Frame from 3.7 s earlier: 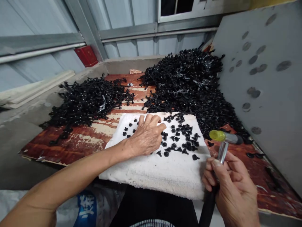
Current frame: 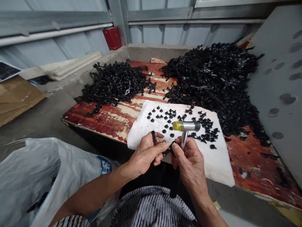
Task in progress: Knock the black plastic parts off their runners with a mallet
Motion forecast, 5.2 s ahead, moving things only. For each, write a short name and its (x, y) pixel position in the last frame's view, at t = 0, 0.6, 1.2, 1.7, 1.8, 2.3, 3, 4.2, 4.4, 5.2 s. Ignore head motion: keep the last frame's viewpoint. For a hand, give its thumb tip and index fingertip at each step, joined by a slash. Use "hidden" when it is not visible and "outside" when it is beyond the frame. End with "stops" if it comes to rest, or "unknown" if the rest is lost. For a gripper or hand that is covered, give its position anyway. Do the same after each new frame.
mallet with yellow and black tips: (183, 145) (206, 152) (207, 152) (207, 152) (205, 153) (188, 135) (177, 132) (175, 133) (175, 133) (187, 135)
branched black plastic runner: (163, 146) (155, 131) (156, 131) (156, 131) (156, 131) (157, 129) (156, 130) (155, 131) (155, 131) (155, 139)
left hand: (175, 141)/(163, 137) (160, 128)/(156, 128) (160, 127)/(157, 127) (160, 128)/(157, 127) (160, 128)/(157, 127) (161, 127)/(158, 127) (159, 129)/(157, 125) (157, 132)/(157, 129) (152, 129)/(149, 120) (157, 134)/(156, 134)
right hand: (172, 141)/(175, 144) (199, 148)/(198, 147) (200, 148)/(198, 147) (201, 149)/(197, 147) (199, 150)/(195, 145) (192, 143)/(182, 126) (182, 141)/(171, 128) (183, 140)/(172, 127) (183, 142)/(171, 126) (189, 141)/(181, 126)

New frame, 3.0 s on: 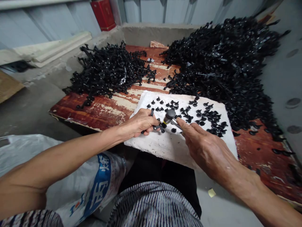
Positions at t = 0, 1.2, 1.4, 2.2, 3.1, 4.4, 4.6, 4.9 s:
mallet with yellow and black tips: (180, 127) (177, 128) (178, 128) (192, 131) hidden (202, 134) (203, 133) (195, 135)
branched black plastic runner: (155, 125) (154, 126) (154, 126) (154, 135) (165, 136) stops
left hand: (159, 124)/(157, 120) (157, 127)/(157, 124) (150, 124)/(148, 113) (157, 129)/(156, 129) (169, 129)/(168, 133) (168, 130)/(166, 133) stops
right hand: (186, 138)/(173, 122) (187, 136)/(174, 121) (187, 138)/(173, 121) (194, 138)/(185, 121) unknown

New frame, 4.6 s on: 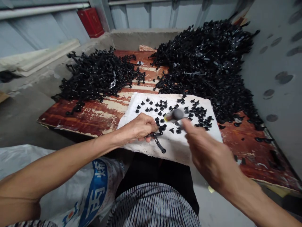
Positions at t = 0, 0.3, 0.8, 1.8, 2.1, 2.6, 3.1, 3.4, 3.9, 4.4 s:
mallet with yellow and black tips: (184, 128) (179, 130) (186, 135) (191, 132) (194, 133) (195, 133) (195, 132) (195, 133) (187, 129) (173, 112)
branched black plastic runner: (155, 135) (155, 135) (155, 130) (148, 128) (151, 126) stops
left hand: (158, 129)/(156, 132) (156, 129)/(155, 133) (156, 124)/(155, 128) (152, 123)/(146, 129) (153, 120)/(148, 126) (153, 121)/(149, 126) (153, 121)/(149, 126) (154, 120)/(149, 126) (154, 121)/(149, 127) (152, 124)/(149, 128)
right hand: (196, 139)/(185, 114) (192, 140)/(181, 117) (177, 133)/(178, 139) (183, 130)/(182, 132) (189, 132)/(187, 134) (189, 131)/(188, 135) (189, 131)/(189, 135) (190, 131)/(189, 135) (187, 131)/(181, 122) (179, 124)/(165, 108)

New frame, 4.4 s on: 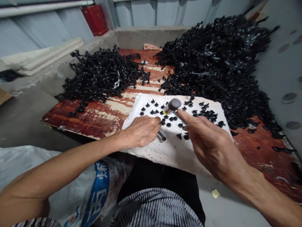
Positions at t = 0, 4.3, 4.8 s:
mallet with yellow and black tips: (183, 118) (181, 126) (217, 137)
branched black plastic runner: (159, 130) (160, 123) hidden
left hand: (157, 128)/(154, 133) (162, 126)/(164, 129) (96, 42)/(83, 22)
right hand: (190, 131)/(174, 112) (195, 137)/(182, 120) (217, 136)/(210, 125)

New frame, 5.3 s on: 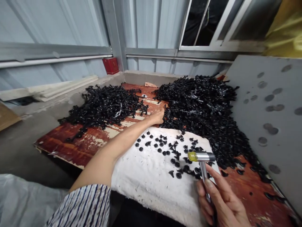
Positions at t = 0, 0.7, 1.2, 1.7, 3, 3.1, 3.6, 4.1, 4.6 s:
mallet with yellow and black tips: (205, 178) (217, 182) (233, 198) (205, 214) (186, 195) (185, 193) (185, 190) stops
branched black plastic runner: hidden (185, 113) (198, 178) (180, 182) (134, 157) stops
left hand: (160, 120)/(164, 113) (180, 113)/(179, 113) (195, 174)/(188, 168) (183, 200)/(174, 188) (136, 151)/(134, 157) (137, 151)/(134, 157) stops
right hand: (205, 178)/(202, 165) (216, 179)/(210, 172) (221, 187)/(219, 191) (184, 210)/(190, 209) (173, 190)/(177, 193) (173, 188)/(176, 191) stops

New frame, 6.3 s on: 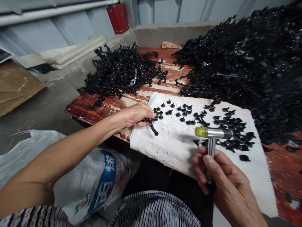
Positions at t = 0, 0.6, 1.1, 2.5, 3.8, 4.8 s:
mallet with yellow and black tips: (211, 154) (184, 115) (172, 115) (185, 121) (184, 122) (193, 134)
branched black plastic runner: (151, 120) (152, 122) (150, 122) (144, 128) (157, 124) (157, 114)
left hand: (157, 118)/(153, 121) (155, 118)/(153, 122) (155, 119)/(151, 123) (153, 125)/(145, 129) (161, 120)/(158, 122) (157, 112)/(154, 114)
right hand: (204, 154)/(197, 151) (188, 123)/(176, 104) (182, 122)/(169, 105) (185, 124)/(178, 118) (169, 116)/(177, 121) (199, 140)/(194, 142)

